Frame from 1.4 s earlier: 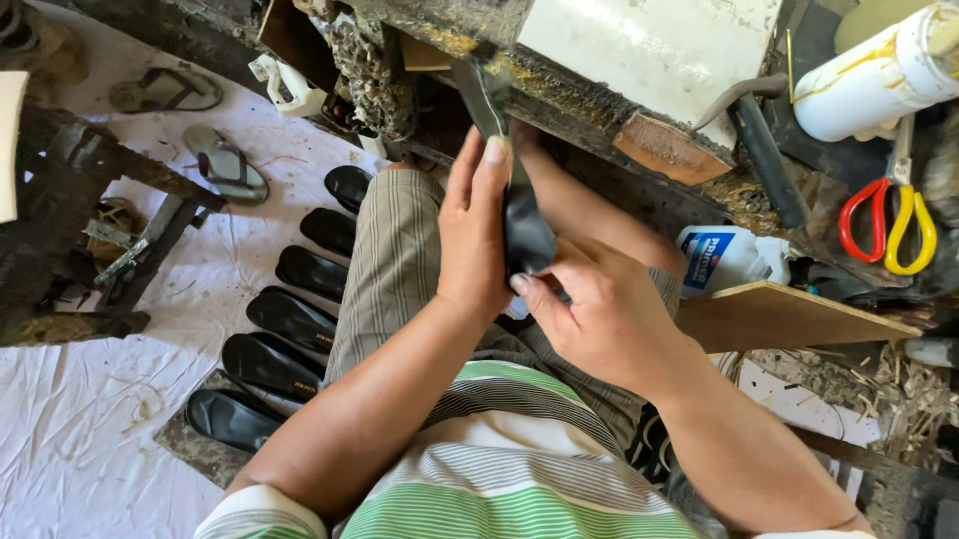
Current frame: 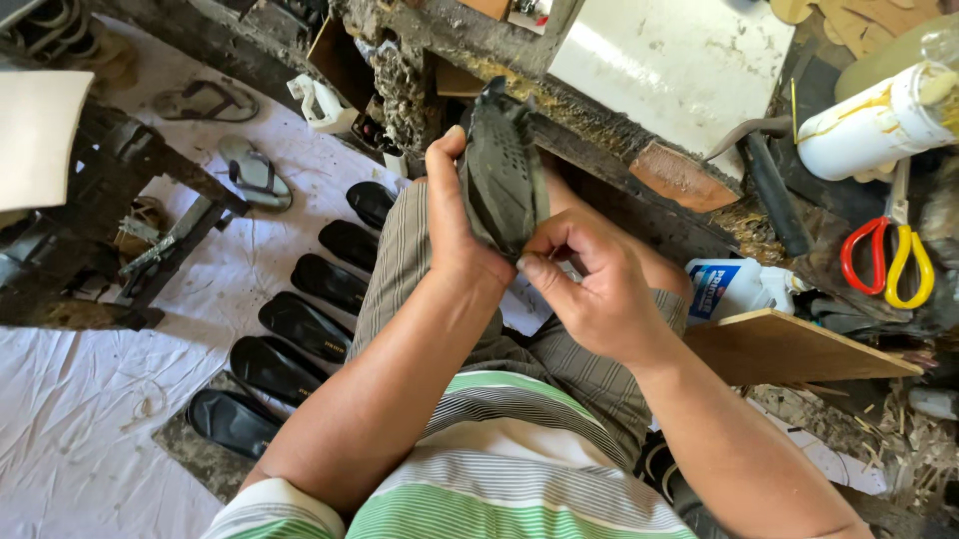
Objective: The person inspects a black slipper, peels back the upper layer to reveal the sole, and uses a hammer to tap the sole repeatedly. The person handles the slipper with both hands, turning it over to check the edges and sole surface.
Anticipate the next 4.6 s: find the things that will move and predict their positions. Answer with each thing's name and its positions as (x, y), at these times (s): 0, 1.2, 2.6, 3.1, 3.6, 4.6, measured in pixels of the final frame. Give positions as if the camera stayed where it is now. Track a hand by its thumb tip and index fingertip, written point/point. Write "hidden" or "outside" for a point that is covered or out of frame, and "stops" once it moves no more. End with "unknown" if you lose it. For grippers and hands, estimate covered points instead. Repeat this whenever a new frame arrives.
black perforated slipper sole with leather wrap: (501, 172) (494, 157) (501, 143) (493, 137) (480, 111) (472, 101)
left hand: (456, 131)/(502, 137) (437, 119)/(489, 130) (449, 97)/(499, 118) (445, 83)/(492, 113) (433, 78)/(461, 72) (467, 94)/(498, 108)
right hand: (512, 258)/(525, 262) (516, 247)/(528, 217) (509, 230)/(518, 231) (507, 221)/(523, 200) (521, 208)/(532, 218) (515, 234)/(543, 192)

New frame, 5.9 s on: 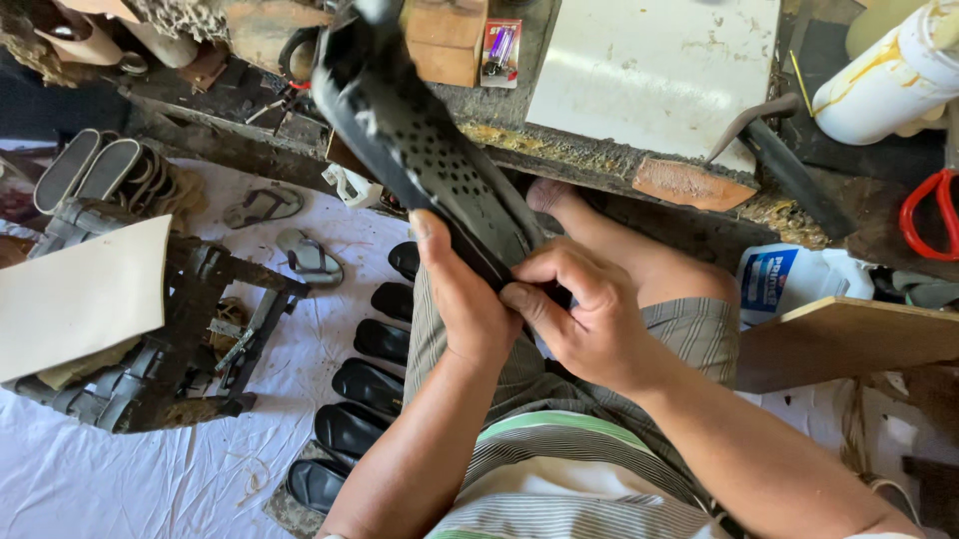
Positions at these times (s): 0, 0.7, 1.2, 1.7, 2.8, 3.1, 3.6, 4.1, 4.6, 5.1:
black perforated slipper sole with leather wrap: (435, 165) (446, 163) (592, 265) (597, 299) (599, 294) (602, 288) (611, 273) (623, 263) (622, 261) (616, 273)
left hand: (409, 209)/(473, 173) (440, 240)/(439, 201) (546, 276)/(581, 248) (554, 240)/(576, 220) (571, 259)/(589, 235) (572, 267)/(584, 238) (567, 281)/(580, 252) (568, 292)/(561, 317) (561, 320)/(558, 345) (559, 340)/(555, 356)
right hand: (502, 289)/(513, 273) (516, 288)/(521, 293) (635, 250)/(626, 206) (592, 288)/(611, 237) (594, 281)/(619, 215) (592, 276)/(621, 207) (603, 271)/(635, 210) (600, 252)/(636, 198) (605, 246)/(638, 198) (602, 253)/(639, 202)

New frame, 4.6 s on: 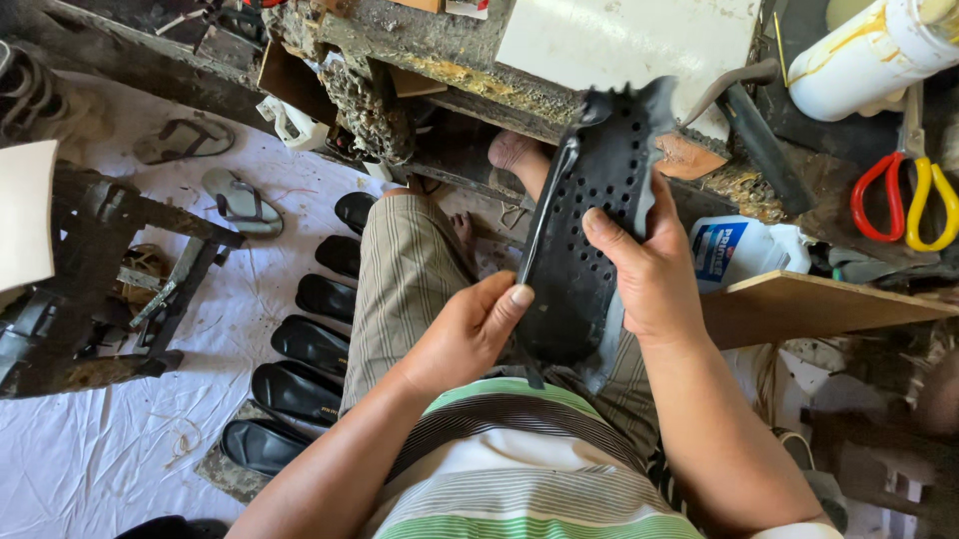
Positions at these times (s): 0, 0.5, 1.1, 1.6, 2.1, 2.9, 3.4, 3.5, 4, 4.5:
black perforated slipper sole with leather wrap: (590, 228) (583, 240) (528, 272) (525, 275) (520, 270) (508, 253) (491, 238) (478, 234) (462, 230) (482, 245)
left hand: (522, 287)/(517, 313) (519, 309)/(514, 324) (522, 241)/(531, 195) (532, 247)/(535, 202) (523, 236)/(524, 200) (494, 214)/(501, 188) (469, 200)/(476, 175) (458, 195)/(465, 171) (421, 197)/(429, 172) (466, 227)/(467, 189)
right hand: (575, 210)/(613, 160) (571, 217)/(613, 165) (575, 211)/(548, 203) (576, 212)/(566, 243) (564, 202)/(549, 229) (540, 235)/(541, 264) (538, 249)/(531, 260) (534, 260)/(525, 263) (522, 299)/(544, 310) (514, 242)/(511, 225)

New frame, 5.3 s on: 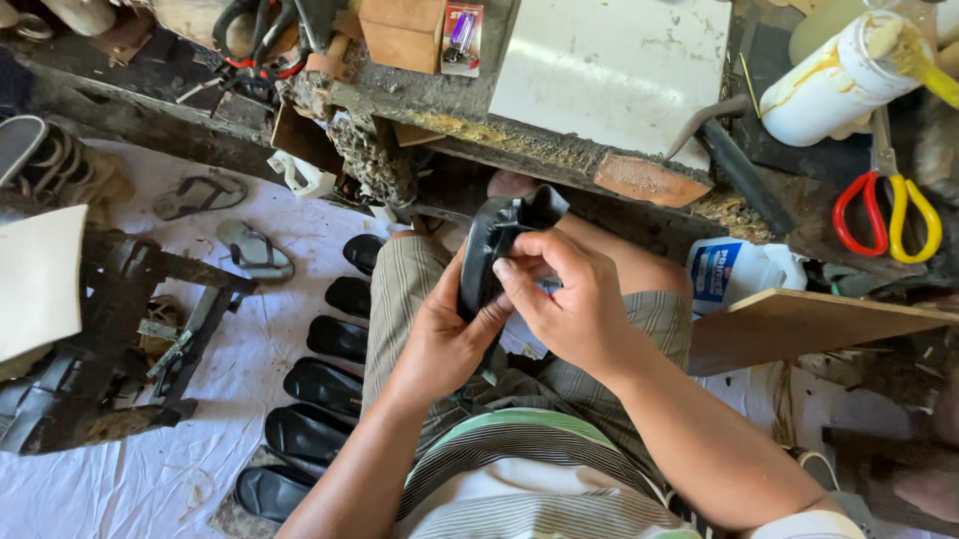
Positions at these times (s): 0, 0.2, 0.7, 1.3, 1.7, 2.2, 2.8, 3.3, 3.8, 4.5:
black perforated slipper sole with leather wrap: (498, 262) (483, 275) (478, 287) (489, 278) (498, 280) (474, 312) (472, 328) (497, 327) (508, 323) (515, 328)
left hand: (519, 299)/(488, 229) (495, 309)/(484, 232) (432, 227)/(496, 243) (446, 252)/(477, 225) (459, 265)/(484, 230) (463, 265)/(491, 271) (467, 287)/(497, 301) (490, 286)/(517, 301) (498, 277)/(520, 270) (508, 280)/(535, 269)
right hand: (503, 267)/(515, 252) (491, 282)/(498, 264) (480, 279)/(481, 265) (490, 291)/(502, 279) (503, 291)/(512, 307) (484, 332)/(484, 305) (490, 344)/(494, 335) (515, 343)/(511, 328) (516, 342)/(525, 340) (525, 344)/(525, 341)

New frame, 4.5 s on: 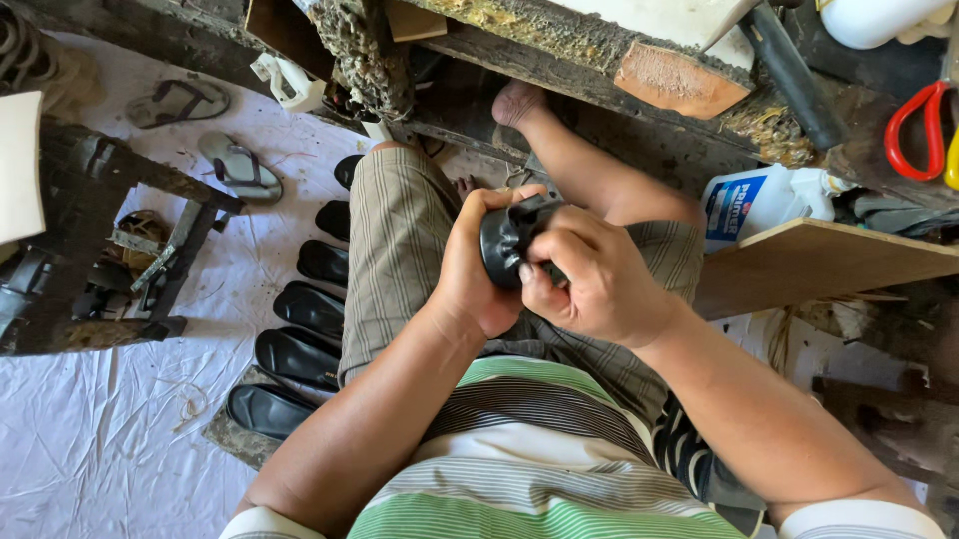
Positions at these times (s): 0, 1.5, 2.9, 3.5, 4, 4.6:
black perforated slipper sole with leather wrap: (514, 244) (513, 235) (519, 229) (524, 213) (516, 196) (528, 189)
left hand: (510, 190)/(540, 182) (500, 192)/(524, 166) (508, 196)/(522, 163) (506, 210)/(520, 166) (512, 210)/(522, 163) (526, 216)/(513, 120)
right hand: (524, 258)/(524, 256) (525, 262)/(513, 237) (515, 262)/(527, 256) (511, 282)/(528, 263) (528, 281)/(541, 281) (544, 282)/(556, 265)

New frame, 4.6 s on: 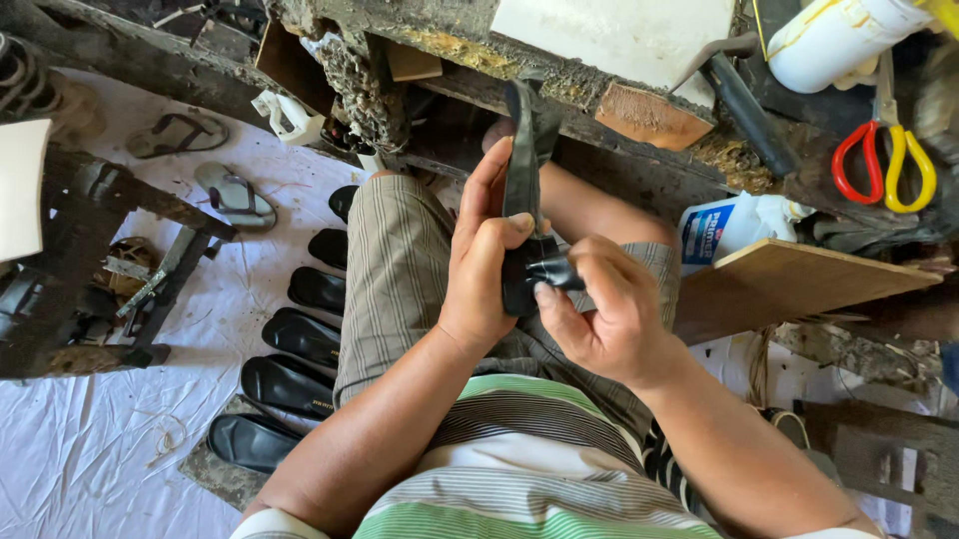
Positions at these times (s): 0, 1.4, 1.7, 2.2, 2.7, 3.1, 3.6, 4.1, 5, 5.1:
black perforated slipper sole with leather wrap: (524, 202) (520, 204) (503, 176) (499, 178) (514, 172) (508, 161) (540, 154) (510, 153) (517, 152) (523, 150)
left hand: (523, 226)/(510, 142) (494, 182)/(558, 211) (492, 180)/(538, 192) (470, 161)/(533, 181) (499, 187)/(519, 168) (479, 159)/(541, 178) (526, 198)/(530, 157) (474, 163)/(550, 182) (481, 191)/(554, 186) (486, 194)/(546, 188)
right hand: (540, 288)/(551, 273) (525, 315)/(531, 306) (544, 291)/(554, 290) (532, 291)/(534, 276) (541, 279)/(554, 283) (536, 278)/(537, 252) (551, 276)/(553, 281) (533, 277)/(540, 258) (535, 270)/(539, 266) (536, 273)/(537, 271)

